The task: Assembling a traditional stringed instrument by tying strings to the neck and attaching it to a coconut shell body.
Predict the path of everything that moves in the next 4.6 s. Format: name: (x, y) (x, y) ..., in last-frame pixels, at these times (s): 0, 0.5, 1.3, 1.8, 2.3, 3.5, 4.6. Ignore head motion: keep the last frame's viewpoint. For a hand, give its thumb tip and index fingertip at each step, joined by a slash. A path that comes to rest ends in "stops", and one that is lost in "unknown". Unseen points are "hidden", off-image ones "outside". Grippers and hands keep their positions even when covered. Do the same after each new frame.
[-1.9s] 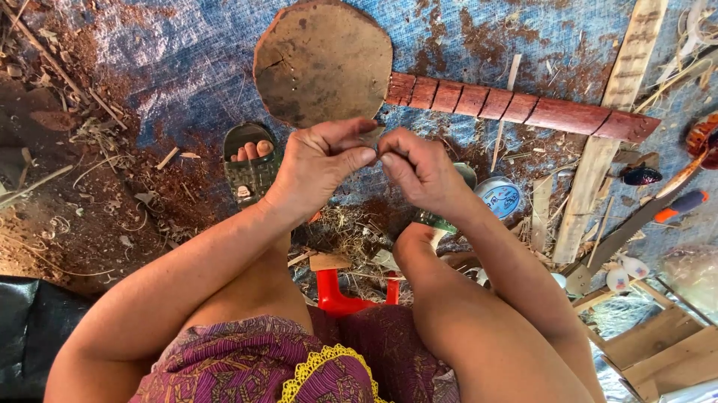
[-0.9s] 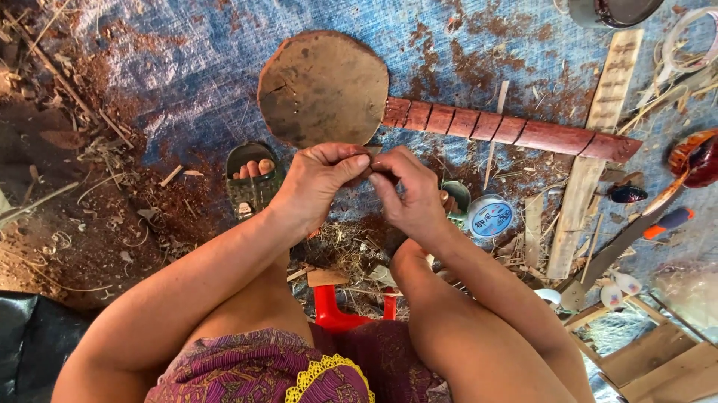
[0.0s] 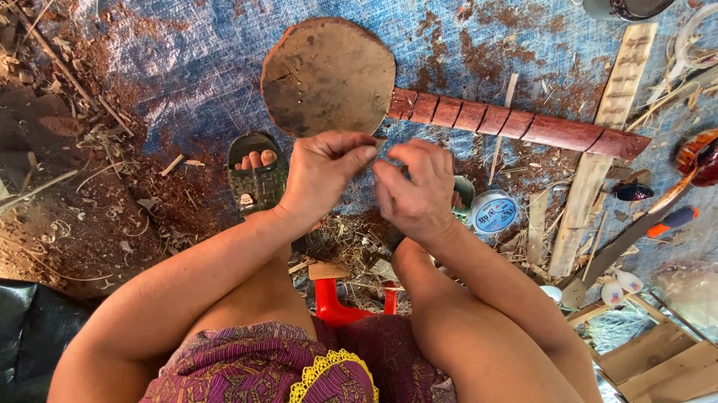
thin clear nylon string: (376, 158) (383, 165) (382, 169) (385, 165) (387, 170) (386, 164) (386, 163)
left hand: (376, 150)/(373, 144) (372, 161)/(375, 154) (382, 175)/(385, 155) (376, 159)/(383, 148) (376, 165)/(380, 163) (383, 167)/(384, 167) (376, 158)/(378, 163)
right hand: (381, 166)/(379, 166) (388, 161)/(384, 161) (382, 164)/(380, 168) (390, 164)/(384, 167) (389, 171)/(389, 168) (391, 163)/(384, 150) (397, 163)/(398, 166)

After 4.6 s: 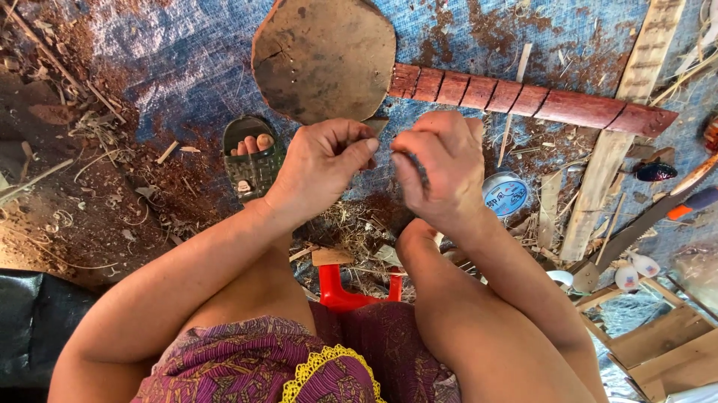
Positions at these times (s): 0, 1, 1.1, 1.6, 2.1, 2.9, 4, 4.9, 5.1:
thin clear nylon string: (385, 147) (385, 171) (384, 170) (380, 177) (377, 185) (370, 184) (394, 182) (363, 174) (350, 156)
left hand: (374, 141)/(377, 147) (366, 156)/(370, 165) (364, 155)/(368, 165) (359, 162)/(365, 169) (358, 164)/(363, 169) (357, 160)/(362, 160) (377, 179)/(386, 157) (353, 180)/(358, 180) (335, 153)/(340, 150)
right hand: (395, 147)/(397, 150) (412, 151)/(408, 159) (422, 157)/(416, 167) (432, 174)/(415, 197) (390, 198)/(376, 180) (377, 198)/(370, 185) (400, 164)/(393, 175) (377, 178)/(361, 165) (366, 146)/(355, 149)

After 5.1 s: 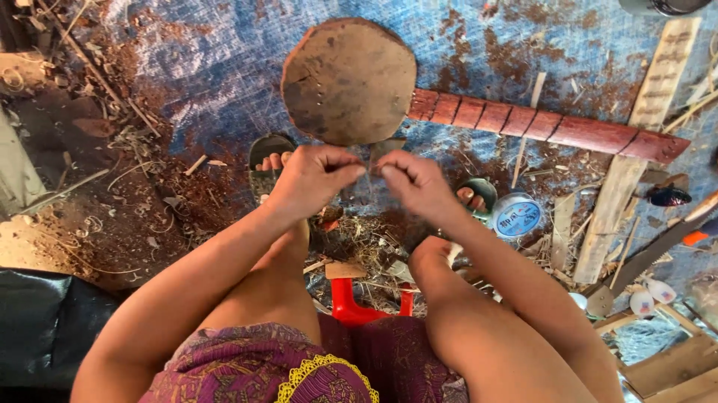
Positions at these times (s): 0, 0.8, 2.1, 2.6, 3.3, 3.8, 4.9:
wooden lute with round body and red neck: (423, 105) (413, 97) (425, 102) (426, 104) (430, 110) (428, 134) (406, 156)
thin clear nylon string: (370, 175) (317, 76) (362, 92) (372, 90) (408, 106) (401, 142) (354, 185)
left hand: (357, 172)/(361, 169) (288, 90)/(295, 79) (326, 81)/(304, 75) (318, 77)/(302, 76) (393, 102)/(404, 44) (396, 133)/(403, 83) (361, 177)/(370, 147)
right hand: (386, 165)/(374, 168) (337, 64)/(337, 78) (401, 108)/(397, 105) (445, 108)/(439, 105) (457, 98)/(448, 96) (454, 129)/(443, 123) (429, 147)/(418, 146)

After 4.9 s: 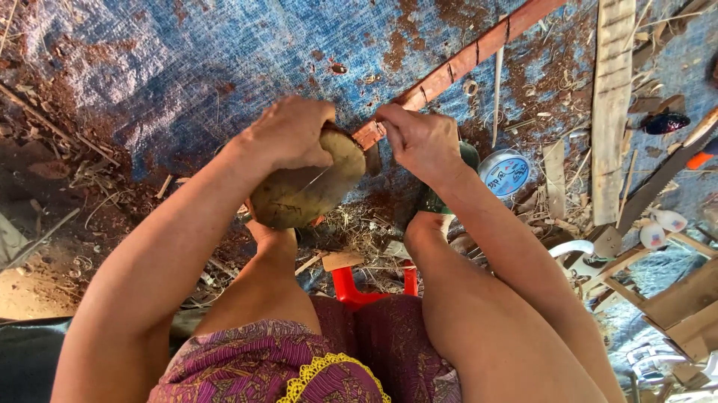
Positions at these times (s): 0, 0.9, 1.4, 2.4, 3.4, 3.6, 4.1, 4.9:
wooden lute with round body and red neck: (368, 133) (364, 133) (360, 135) (361, 129) (355, 127) (355, 134) (345, 144) (336, 136)
thin clear nylon string: (321, 175) (317, 178) (310, 183) (316, 177) (310, 178) (310, 184) (327, 159) (291, 190)
left hand: (328, 164)/(332, 130) (351, 140)/(347, 125) (349, 156)/(344, 130) (338, 151)/(343, 124) (338, 143)/(339, 120) (335, 145)/(337, 132) (316, 155)/(325, 141) (317, 153)/(319, 138)
right hand: (390, 119)/(379, 120) (367, 145)/(363, 131) (364, 137)/(367, 133) (367, 158)/(368, 162) (368, 136)/(362, 137) (365, 132)/(363, 133) (357, 141)/(365, 139) (348, 128)/(350, 124)

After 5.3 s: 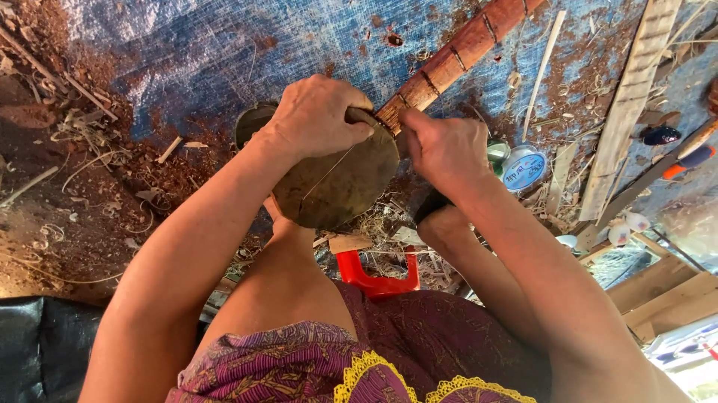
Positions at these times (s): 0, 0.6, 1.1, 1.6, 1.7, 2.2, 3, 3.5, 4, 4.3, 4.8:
thin clear nylon string: (330, 170) (332, 166) (334, 166) (333, 168) (333, 167) (336, 165) (345, 158) (351, 155) (344, 162) (343, 164) (351, 156)
left hand: (371, 124)/(371, 109) (370, 117)/(367, 112) (374, 117)/(366, 117) (374, 119)/(368, 113) (378, 118)/(371, 106) (379, 120)/(369, 101) (381, 129)/(366, 122) (374, 133)/(366, 129) (378, 139)/(375, 56) (357, 120)/(372, 102) (372, 138)/(368, 117)
right hand: (410, 121)/(407, 130) (394, 103)/(395, 106) (399, 131)/(398, 133) (381, 136)/(391, 144) (386, 136)/(388, 139) (379, 152)/(371, 151) (370, 153)/(367, 155) (371, 158)/(368, 156) (360, 161)/(356, 159) (351, 149)/(348, 148) (381, 82)/(385, 84)

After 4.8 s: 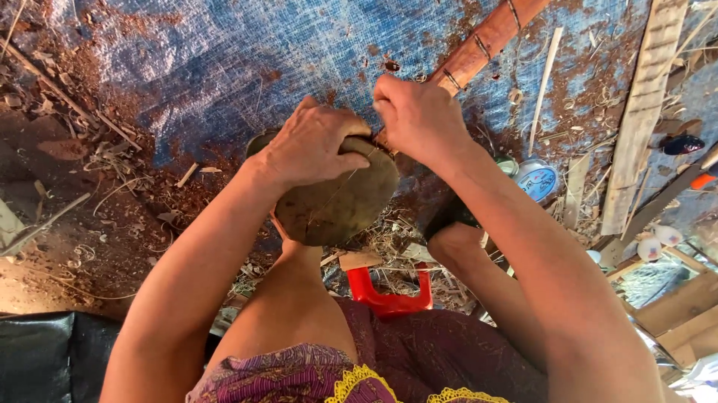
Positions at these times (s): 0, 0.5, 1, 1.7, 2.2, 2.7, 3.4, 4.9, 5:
wooden lute with round body and red neck: (390, 134) (395, 137) (398, 138) (400, 137) (399, 138) (399, 138) (399, 139) (378, 197) (374, 178)
thin clear nylon string: (350, 177) (339, 190) (343, 185) (350, 180) (350, 179) (348, 180) (353, 178) hidden hidden
left hand: (369, 160)/(365, 140) (383, 159)/(372, 136) (382, 142)/(372, 135) (393, 144)/(372, 134) (395, 148)/(376, 137) (390, 148)/(377, 138) (388, 141)/(372, 141) (350, 208)/(331, 202) (340, 200)/(326, 179)
right hand: (377, 107)/(382, 108) (405, 126)/(419, 123) (413, 135)/(424, 131) (404, 166)/(409, 163) (377, 183)/(382, 182) (404, 189)/(412, 181) (352, 189)/(360, 187) (611, 174)/(592, 169) (584, 171)/(572, 159)

